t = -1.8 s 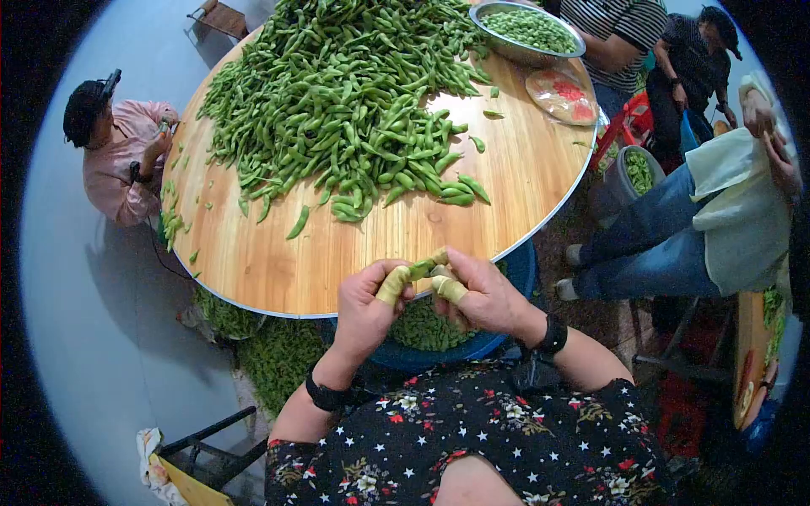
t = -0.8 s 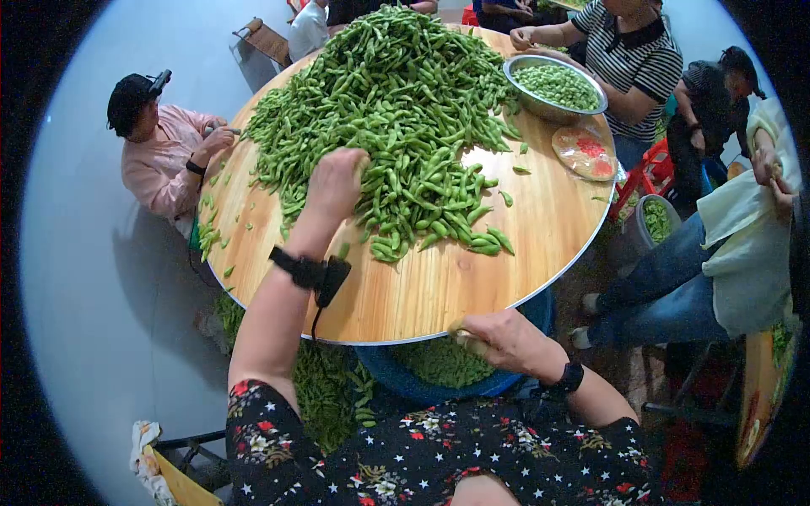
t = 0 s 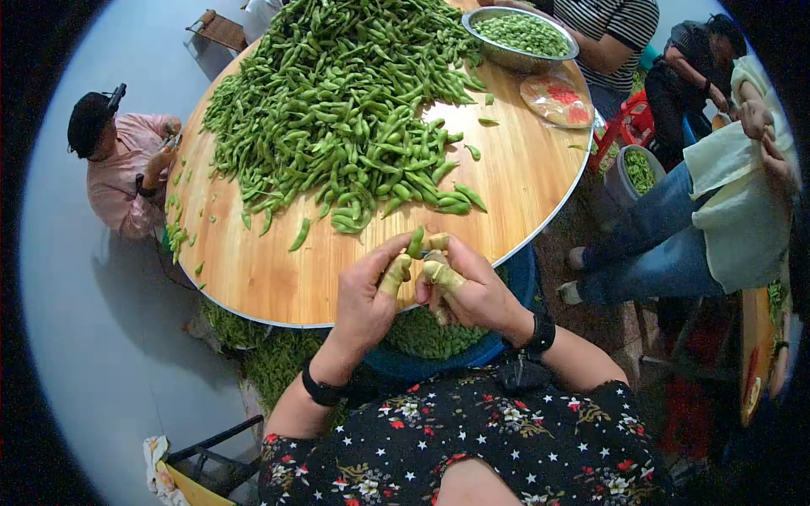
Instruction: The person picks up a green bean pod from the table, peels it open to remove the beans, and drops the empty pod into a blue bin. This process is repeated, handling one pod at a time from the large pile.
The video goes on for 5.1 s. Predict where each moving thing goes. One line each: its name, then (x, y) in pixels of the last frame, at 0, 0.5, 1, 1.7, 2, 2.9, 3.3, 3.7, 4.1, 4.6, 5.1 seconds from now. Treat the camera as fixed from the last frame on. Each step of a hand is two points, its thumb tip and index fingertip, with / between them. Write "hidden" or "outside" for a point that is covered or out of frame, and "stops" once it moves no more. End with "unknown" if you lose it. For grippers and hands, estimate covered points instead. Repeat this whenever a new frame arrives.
small wooden-handled knife: (440, 276) (449, 282) (464, 310) (462, 279) (454, 276) (455, 295) (454, 295) (431, 313) (423, 296) (426, 264) (444, 288)
green bean pod: (415, 243) (423, 249) (431, 275) (427, 279) (422, 285) (442, 300) (432, 303) (412, 328) hidden hidden hidden
green bean pod: hidden hidden hidden hidden hidden hidden hidden hidden hidden (336, 196) (417, 257)
left hand: (405, 264)/(410, 238) (410, 273)/(418, 238) (424, 297)/(421, 270) (422, 294)/(425, 281) (420, 302)/(419, 287) (439, 308)/(437, 297) (427, 310)/(421, 300) (395, 337)/(391, 330) (316, 186)/(318, 167) (332, 203)/(332, 189) (400, 280)/(413, 244)
right hand: (429, 262)/(417, 256) (433, 264)/(423, 258) (438, 282)/(422, 285) (434, 291)/(434, 275) (428, 283)/(426, 280) (442, 309)/(441, 288) (439, 307)/(435, 293) (435, 317)/(421, 307) (415, 307)/(406, 293) (411, 275)/(404, 270) (432, 275)/(419, 269)

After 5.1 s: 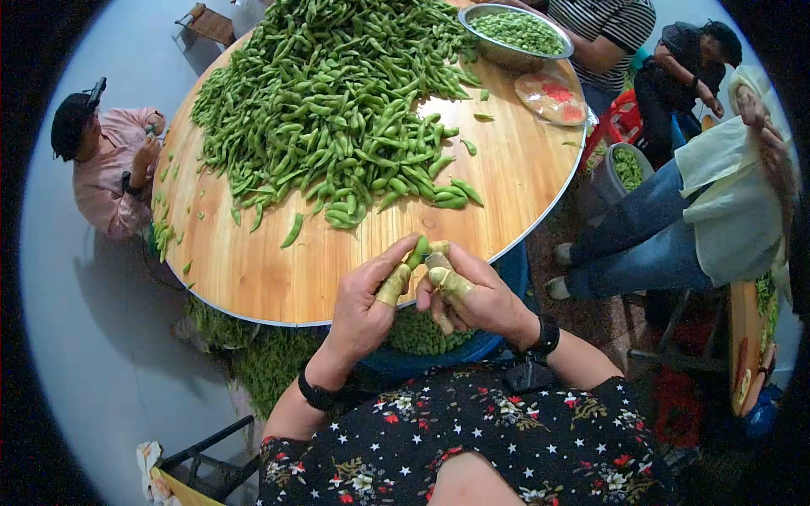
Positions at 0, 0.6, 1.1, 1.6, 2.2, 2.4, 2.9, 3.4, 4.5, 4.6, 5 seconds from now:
small wooden-handled knife: (445, 283) (456, 302) (447, 281) (445, 278) (449, 270) (442, 296) (433, 310) (419, 289) (462, 318) (460, 311) (436, 295)
green bean pod: (418, 252) (422, 270) (417, 272) (432, 285) (418, 293) (383, 329) hidden hidden hidden hidden hidden
green bean pod: hidden hidden hidden hidden hidden hidden hidden (390, 245) (421, 290) (412, 282) (412, 277)
left hand: (400, 275)/(413, 238) (402, 282)/(420, 258) (401, 285)/(404, 276) (419, 301)/(423, 286) (411, 303)/(413, 292) (373, 346)/(372, 330) (344, 169)/(351, 163) (372, 243)/(371, 233) (399, 292)/(418, 273) (397, 294)/(411, 273) (363, 268)/(371, 250)
right hand: (434, 269)/(419, 264) (436, 274)/(419, 278) (433, 288)/(429, 271) (437, 287)/(440, 278) (423, 290)/(422, 289) (427, 317)/(421, 314) (423, 319)/(426, 308) (413, 288)/(399, 287) (436, 284)/(413, 287) (438, 280)/(414, 282) (431, 302)/(423, 296)

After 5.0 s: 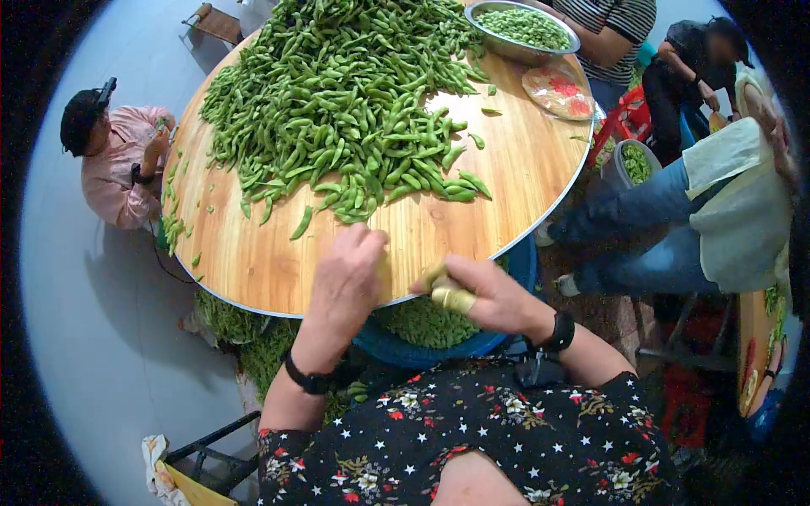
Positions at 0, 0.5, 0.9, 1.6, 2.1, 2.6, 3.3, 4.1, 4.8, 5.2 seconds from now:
small wooden-handled knife: (444, 286) (453, 272) (447, 282) (467, 306) (480, 312) (449, 288) (445, 296) (501, 220) (464, 283) (478, 297)
green bean pod: (420, 267) (419, 261) (423, 276) (431, 293) (439, 304) (427, 279) hidden hidden hidden hidden
green bean pod: hidden hidden hidden hidden hidden hidden hidden (424, 221) (438, 252) (443, 260)
left hand: (372, 259)/(380, 241) (406, 276)/(425, 246) (408, 291)/(414, 277) (409, 304)/(420, 293) (415, 313)/(429, 295) (410, 297)/(418, 275) (355, 330)/(355, 295) (422, 225)/(425, 212) (424, 267)/(433, 233) (431, 272)/(442, 243)
right hand: (439, 292)/(431, 287) (448, 261)/(435, 255) (444, 291)/(432, 271) (440, 287)/(437, 298) (447, 289)/(440, 300) (431, 284)/(428, 286) (435, 297)/(426, 286) (500, 213)/(484, 200) (454, 269)/(437, 257) (461, 269)/(442, 265)

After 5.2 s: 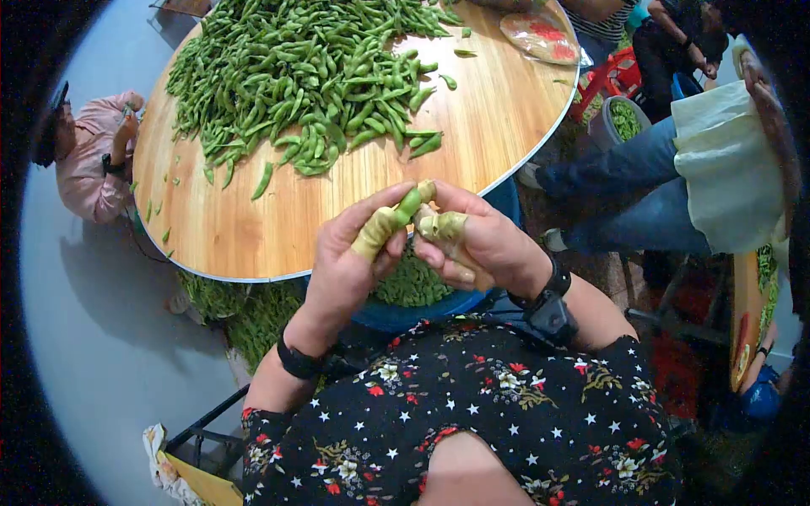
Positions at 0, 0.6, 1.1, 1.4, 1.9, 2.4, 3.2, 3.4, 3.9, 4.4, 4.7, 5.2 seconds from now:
small wooden-handled knife: (449, 247) (447, 267) (421, 245) (438, 231) (428, 274) (461, 263) (482, 267) (482, 267) (480, 270) (479, 274) (463, 278) (448, 254)
green bean pod: (408, 205) (415, 221) (391, 210) (411, 228) (418, 289) hidden hidden hidden hidden hidden hidden hidden
left hand: (394, 220)/(407, 187) (404, 245)/(406, 213) (374, 220)/(378, 206) (388, 266)/(401, 221) (406, 311)/(413, 275) (354, 277)/(360, 255) (349, 261)/(350, 233) (348, 252)/(348, 227) (357, 243)/(356, 221) (372, 261)/(372, 239) (406, 302)/(406, 298) (292, 342)/(280, 324)
right hand: (428, 215)/(405, 210) (422, 232)/(410, 231) (404, 228)/(396, 231) (415, 242)/(419, 208) (429, 280)/(418, 264) (454, 271)/(449, 259) (473, 270)/(471, 263) (472, 271)/(469, 265) (470, 277)/(467, 268) (468, 278)/(466, 273) (449, 285)/(447, 279) (433, 270)/(428, 259)

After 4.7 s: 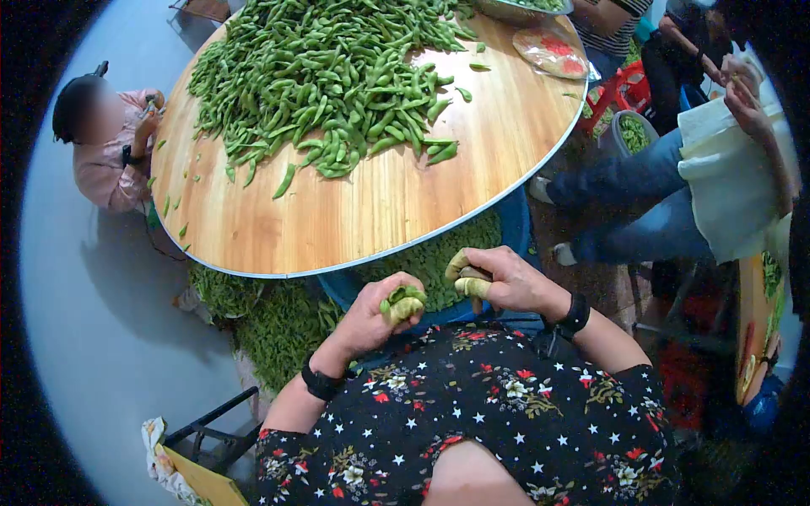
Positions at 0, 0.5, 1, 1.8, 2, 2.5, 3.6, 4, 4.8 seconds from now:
small wooden-handled knife: (475, 278) (460, 254) (455, 152) (437, 171) (476, 181) (435, 212) (450, 262) (450, 263) (437, 247)
green bean pod: hidden hidden hidden (390, 158) (401, 154) (409, 169) (418, 213) (418, 215) (424, 247)
left hand: (419, 300)/(419, 297) (304, 338)/(293, 320) (371, 71)/(370, 62) (364, 147)/(364, 133) (381, 165)/(384, 148) (396, 195)/(403, 164) (404, 250)/(410, 209) (416, 238)/(410, 215) (412, 272)/(421, 244)
right hand: (461, 285)/(458, 279) (446, 268)/(441, 259) (449, 148)/(437, 144) (429, 156)/(413, 153) (464, 156)/(447, 154) (423, 197)/(407, 190) (427, 231)/(418, 241) (428, 231)/(422, 240) (437, 253)/(432, 234)

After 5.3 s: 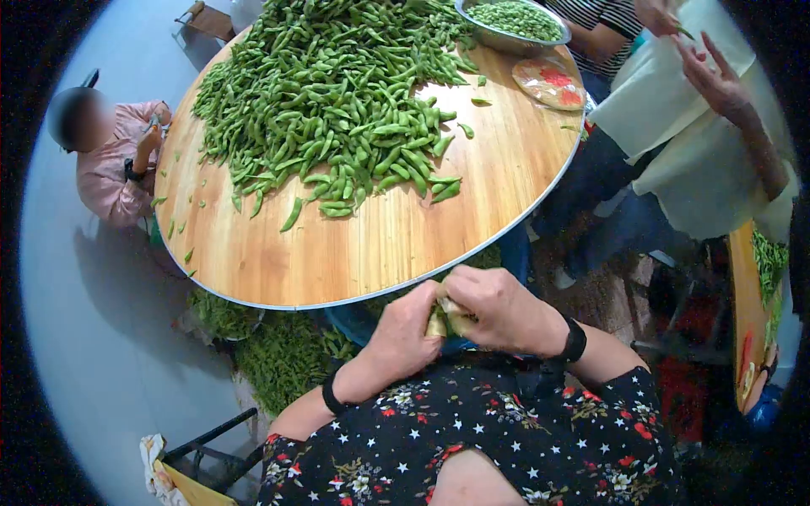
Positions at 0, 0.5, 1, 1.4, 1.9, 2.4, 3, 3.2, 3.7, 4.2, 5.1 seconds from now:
small wooden-handled knife: (452, 304) (455, 291) (449, 293) (431, 264) (439, 270) (435, 279) (449, 305) (441, 303) (435, 270) (449, 250) (450, 277)
green bean pod: (440, 311) (388, 333) hidden hidden hidden hidden hidden hidden hidden hidden hidden
green bean pod: hidden hidden hidden (345, 189) (411, 238) (405, 245) (411, 267) (411, 263) (412, 243) (431, 260) (419, 258)
left hand: (441, 312)/(443, 296) (374, 341)/(381, 326) (273, 152)/(280, 142) (347, 201)/(342, 185) (396, 253)/(401, 229) (393, 258)/(399, 233) (400, 289)/(399, 268) (400, 283)/(396, 261) (402, 255)/(400, 242) (420, 282)/(428, 255) (398, 279)/(407, 255)
right hand: (456, 309)/(455, 296) (444, 301)/(439, 288) (437, 289)/(428, 290) (421, 267)/(407, 268) (426, 254)/(407, 250) (422, 265)/(405, 258) (420, 272)/(407, 280) (416, 274)/(405, 280) (426, 255)/(415, 258) (435, 256)/(439, 234) (441, 287)/(440, 277)

